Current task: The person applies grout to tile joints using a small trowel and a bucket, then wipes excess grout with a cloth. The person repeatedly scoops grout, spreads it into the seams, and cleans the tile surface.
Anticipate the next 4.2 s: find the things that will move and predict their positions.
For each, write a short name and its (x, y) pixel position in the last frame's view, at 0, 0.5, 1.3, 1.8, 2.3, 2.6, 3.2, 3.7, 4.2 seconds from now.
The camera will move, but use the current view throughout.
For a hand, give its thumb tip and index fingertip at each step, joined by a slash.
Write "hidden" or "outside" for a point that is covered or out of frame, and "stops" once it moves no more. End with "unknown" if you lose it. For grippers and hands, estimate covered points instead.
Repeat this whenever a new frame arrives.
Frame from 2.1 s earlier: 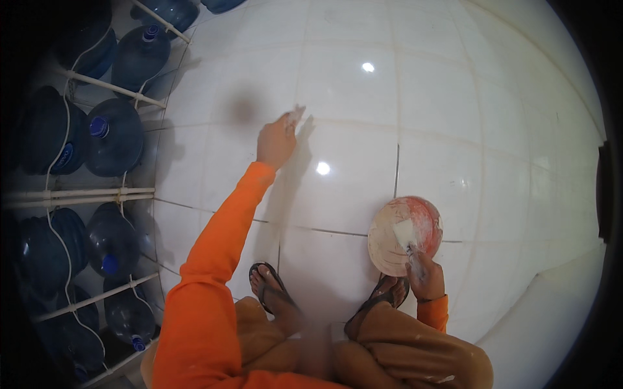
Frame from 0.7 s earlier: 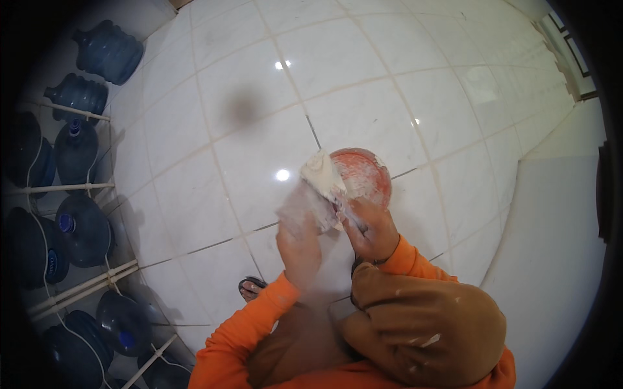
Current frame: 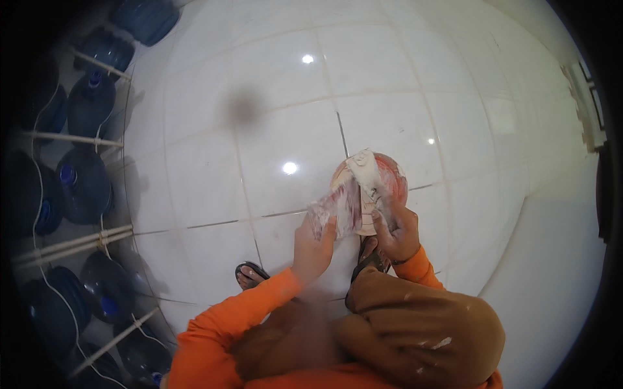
putty knife with handle: (372, 185) (309, 217) (261, 248) (325, 211) (335, 209) (331, 216) (342, 208) (337, 205) (332, 209)
flat maroon plastic scraper: (337, 209) (164, 279) (232, 265) (215, 188) (276, 192) (243, 160) (258, 211) (280, 202) (249, 170)
left hand: (327, 216)/(322, 206) (157, 284)/(156, 273) (219, 270)/(226, 257) (220, 196)/(212, 178) (271, 207)/(269, 185) (234, 169)/(238, 157) (243, 225)/(248, 207) (281, 222)/(271, 201) (232, 187)/(242, 172)
right hand: (376, 217)/(377, 197) (328, 226)/(316, 216) (289, 248)/(258, 247) (341, 231)/(327, 214) (350, 228)/(340, 210) (348, 232)/(338, 216) (360, 225)/(350, 208) (354, 224)/(345, 206) (349, 223)/(338, 206)

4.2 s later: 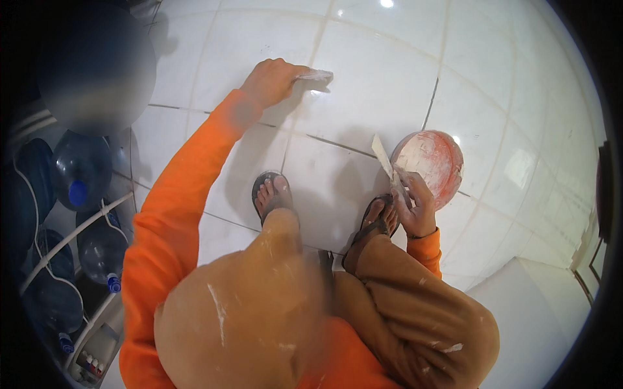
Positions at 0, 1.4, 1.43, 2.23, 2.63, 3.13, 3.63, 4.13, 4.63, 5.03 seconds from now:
putty knife with handle: (389, 167) (388, 168) (388, 168) (390, 172) (392, 170) (393, 169) (391, 173) (364, 159) (435, 180) (432, 183)
flat maroon plastic scraper: (314, 77) (272, 131) (273, 127) (297, 136) (307, 114) (300, 175) (291, 134) (321, 135) (323, 131) (377, 121)
left hand: (284, 86)/(304, 75) (272, 155)/(281, 130) (270, 149)/(276, 123) (284, 151)/(306, 133) (284, 124)/(309, 106) (288, 188)/(312, 171) (278, 135)/(286, 126) (329, 156)/(331, 140) (311, 130)/(321, 128) (364, 120)/(381, 122)
right hand: (399, 191)/(398, 169) (399, 195)/(399, 169) (399, 196)/(398, 170) (400, 196)/(402, 174) (402, 196)/(404, 172) (401, 195)/(404, 175) (398, 202)/(396, 178) (367, 199)/(368, 180) (432, 208)/(440, 193) (434, 204)/(438, 192)

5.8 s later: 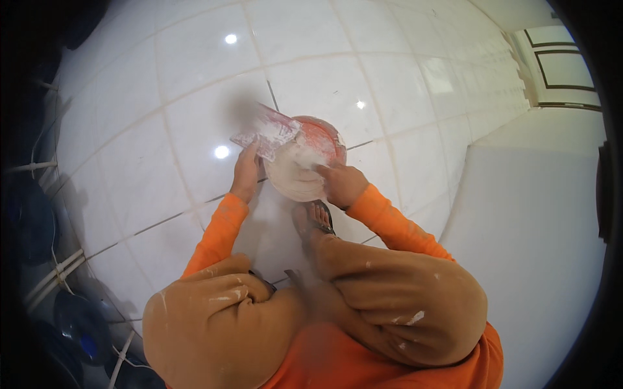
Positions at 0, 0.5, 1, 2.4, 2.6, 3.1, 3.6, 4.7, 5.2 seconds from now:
red grout basin: (305, 159) (302, 156) (301, 156) (295, 164) (294, 169) (290, 175) (290, 173) (267, 158) (230, 113)
putty knife with handle: (311, 160) hidden hidden hidden hidden (343, 233) (344, 235) (358, 153) (351, 125)
flat maroon plastic scraper: (266, 131) (267, 125) (268, 128) (261, 136) (252, 132) (259, 127) (247, 124) (189, 147) (170, 98)
left hand: (255, 138)/(265, 134) (253, 136)/(260, 132) (250, 136)/(259, 131) (244, 143)/(255, 140) (241, 140)/(252, 137) (257, 139)/(261, 133) (250, 139)/(250, 136) (199, 160)/(211, 161) (200, 135)/(160, 128)
right hand: (328, 183)/(317, 166) (310, 193)/(306, 184) (293, 187)/(294, 182) (291, 188)/(289, 182) (301, 186)/(288, 173) (356, 239)/(342, 222) (345, 250)/(344, 232) (362, 167)/(361, 159) (353, 140)/(351, 133)

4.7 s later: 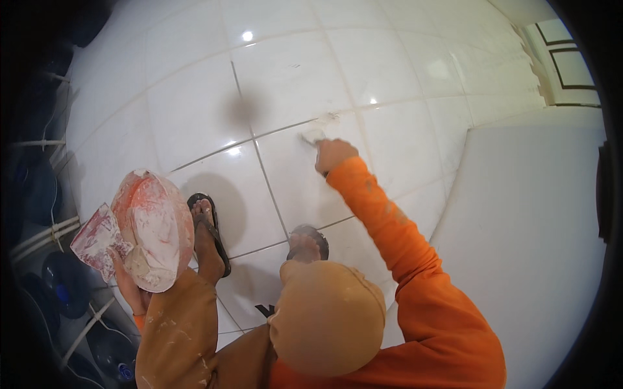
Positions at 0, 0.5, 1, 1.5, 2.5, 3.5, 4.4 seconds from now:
red grout basin: (153, 230) (93, 219) (190, 137) (146, 161) hidden (152, 184) (144, 202)
putty knife with handle: (313, 138) (313, 94) (335, 79) (327, 72) (290, 91) (251, 108) (324, 88)
flat maroon plastic scraper: (100, 241) (53, 238) (142, 126) hidden hidden (102, 216) (92, 225)
left hand: (110, 249)/(130, 235) (80, 255)/(68, 250) (187, 138)/(148, 133) (165, 168)/(131, 157) unknown
right hand: (324, 158)/(322, 144) (320, 113)/(316, 104) (340, 98)/(337, 91) (331, 77)/(335, 82) (294, 112)/(292, 103) (266, 119)/(255, 110) (340, 101)/(331, 94)

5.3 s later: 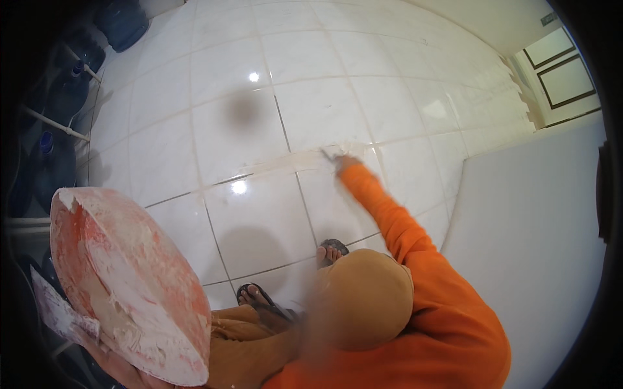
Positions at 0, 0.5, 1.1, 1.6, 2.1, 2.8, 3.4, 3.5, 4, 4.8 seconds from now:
red grout basin: (129, 287) (134, 289) (133, 280) (124, 267) (126, 272) (138, 240) (129, 235) (122, 227) (119, 238) (136, 224)
putty knife with handle: (332, 156) (289, 168) (286, 151) (306, 173) (301, 131) (280, 112) (291, 135) (291, 135) (311, 124) (284, 109)
flat maroon plastic scraper: (58, 309) (61, 310) (62, 299) (60, 293) (61, 291) (69, 256) (66, 258) (64, 254) (62, 259) (67, 247)
left hand: (146, 380)/(79, 322) (141, 380)/(79, 322) (132, 360)/(81, 315) (126, 347)/(78, 311) (117, 331)/(81, 298) (118, 305)/(90, 266) (104, 281)/(89, 257) (111, 285)/(82, 254) (108, 302)/(78, 270) (82, 262)/(95, 235)
right hand: (340, 170)/(335, 162) (301, 179)/(294, 162) (297, 169)/(293, 160) (319, 186)/(317, 179) (321, 136)/(310, 133) (289, 128)/(289, 120) (302, 151)/(296, 143) (301, 141)/(295, 134) (324, 135)/(317, 130) (301, 117)/(296, 113)

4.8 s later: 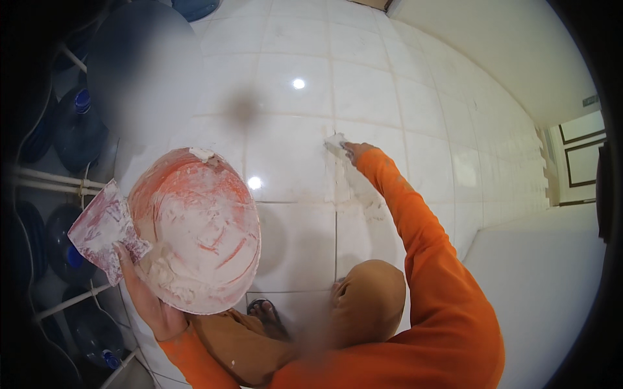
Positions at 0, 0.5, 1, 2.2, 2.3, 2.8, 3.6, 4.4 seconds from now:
red grout basin: (194, 230) (202, 236) (194, 230) (216, 224) (220, 222) (217, 226) (200, 260) (195, 277)
putty knife with handle: (338, 145) (336, 171) (336, 139) (348, 163) (340, 136) (350, 141) (344, 200) (331, 143)
flat maroon plastic scraper: (105, 232) (109, 238) (106, 237) (123, 226) (126, 222) (125, 229) (124, 279) (119, 303)
left hand: (126, 256)/(138, 225) (123, 244)/(146, 219) (119, 265)/(127, 237) (136, 244)/(147, 220) (136, 241)/(151, 220) (137, 248)/(141, 221) (154, 301)/(121, 265) (161, 326)/(122, 288)
right hand: (352, 158)/(346, 151) (343, 183)/(341, 172) (355, 145)/(340, 138) (357, 167)/(352, 164) (351, 146)/(347, 140) (356, 148)/(354, 142) (355, 206)/(351, 197) (340, 150)/(339, 145)

